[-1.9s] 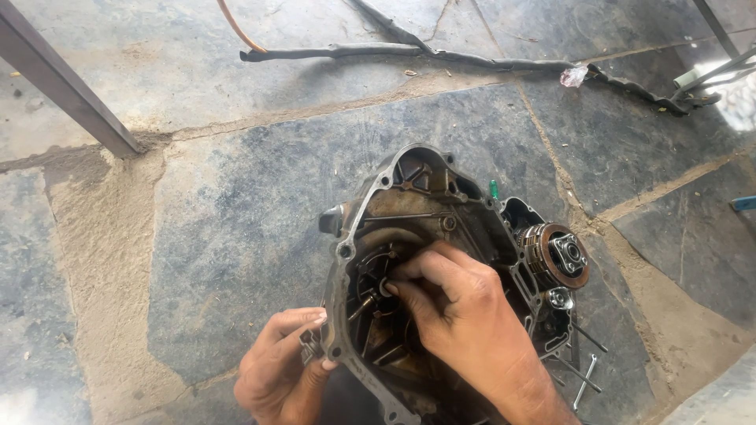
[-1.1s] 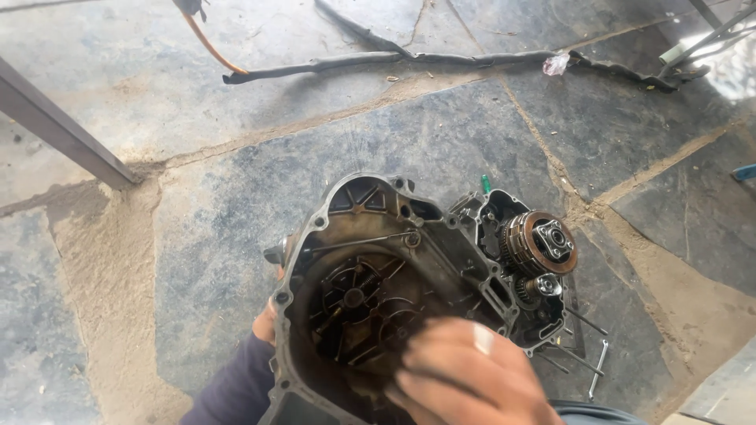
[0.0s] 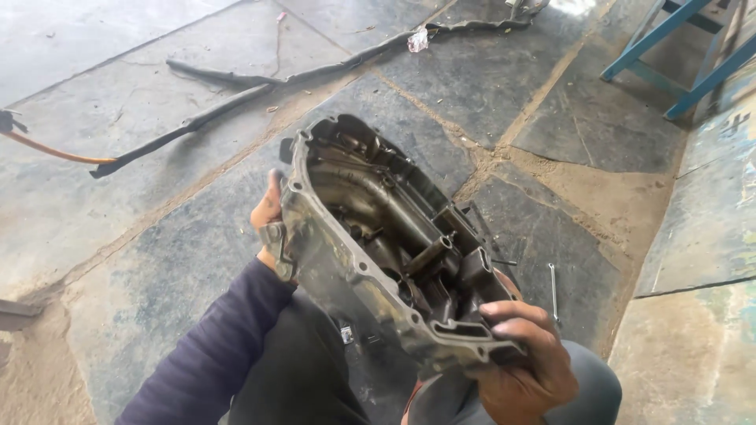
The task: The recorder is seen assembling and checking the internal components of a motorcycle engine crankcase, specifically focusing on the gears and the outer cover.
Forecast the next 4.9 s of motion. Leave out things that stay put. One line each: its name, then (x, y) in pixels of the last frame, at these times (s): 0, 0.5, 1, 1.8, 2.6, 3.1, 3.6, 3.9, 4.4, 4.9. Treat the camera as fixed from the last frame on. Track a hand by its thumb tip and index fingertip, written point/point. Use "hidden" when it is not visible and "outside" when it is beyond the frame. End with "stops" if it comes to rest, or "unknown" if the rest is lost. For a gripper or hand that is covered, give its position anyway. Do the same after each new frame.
dark grey Hero Honda engine cover: (392, 246) (424, 211) (439, 216) (429, 225) (481, 143) (474, 89) (448, 173) (421, 219) (417, 232) (410, 232)
left hand: (277, 180)/(291, 173) (323, 117)/(359, 123) (399, 135)/(385, 136) (392, 150)/(377, 153) (393, 131)/(393, 143) (376, 121)/(381, 153) (376, 132)/(382, 137) (382, 149)/(387, 143) (386, 165)/(387, 160) (384, 169)/(364, 170)
right hand: (465, 356)/(498, 321) (503, 310)/(498, 292) (501, 290)/(457, 278) (489, 283)/(441, 293) (579, 150)/(544, 167) (621, 37)/(502, 83) (512, 231)/(489, 236) (451, 305)/(435, 317) (443, 307)/(434, 334) (427, 309)/(424, 338)

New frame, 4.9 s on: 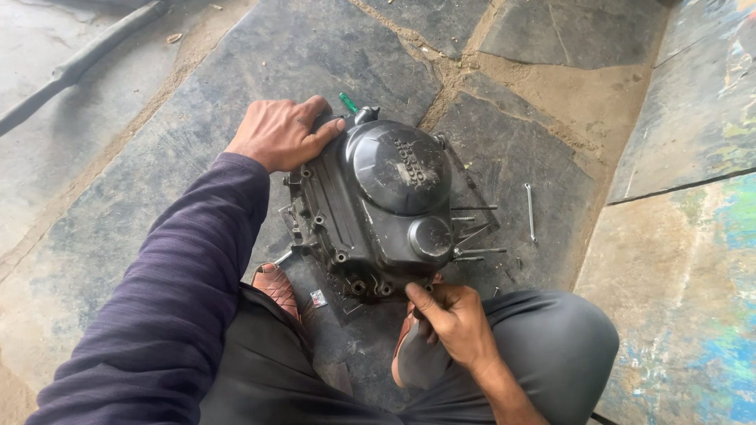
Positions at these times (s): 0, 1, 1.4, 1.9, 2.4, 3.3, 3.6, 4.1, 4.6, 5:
dark grey Hero Honda engine cover: (384, 198) (394, 194) (401, 197) (395, 200) (386, 202) (378, 196) (382, 198) (381, 198) (389, 201) (388, 198)
left hand: (341, 121)/(316, 121) (326, 132)/(332, 112) (323, 120)/(334, 118) (324, 127)/(334, 118) (320, 126)/(328, 120) (314, 120)/(320, 117) (320, 122)/(325, 118) stops
right hand: (415, 288)/(414, 317) (411, 270)/(450, 195) (442, 265)/(470, 208) (405, 277)/(453, 205) (403, 274)/(446, 217) (391, 277)/(425, 218) (388, 281)/(426, 222) (398, 279)/(429, 223) (423, 274)/(454, 224) (426, 272)/(449, 224)

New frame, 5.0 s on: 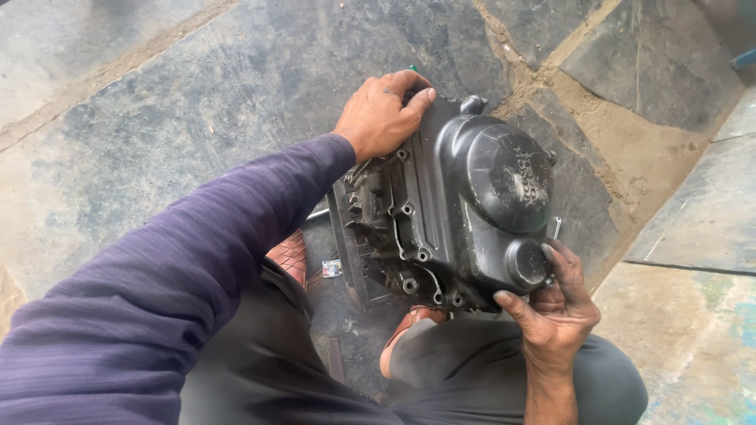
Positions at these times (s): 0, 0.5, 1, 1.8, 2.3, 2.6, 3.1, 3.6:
dark grey Hero Honda engine cover: (478, 203) (478, 194) (476, 198) (449, 185) (451, 196) (449, 201) (453, 201) (441, 217)
left hand: (429, 90)/(426, 90) (428, 85)/(423, 86) (429, 87)/(436, 83) (428, 105)/(430, 86) (411, 106)/(414, 90) (409, 113)/(412, 98) (413, 102)/(410, 100) (408, 78)/(416, 104)
right hand: (502, 294)/(541, 252) (500, 289)/(539, 244) (487, 297)/(531, 251) (602, 284)/(569, 250) (455, 318)/(508, 295) (463, 315)/(507, 277) (464, 314)/(517, 275) (444, 307)/(491, 258)

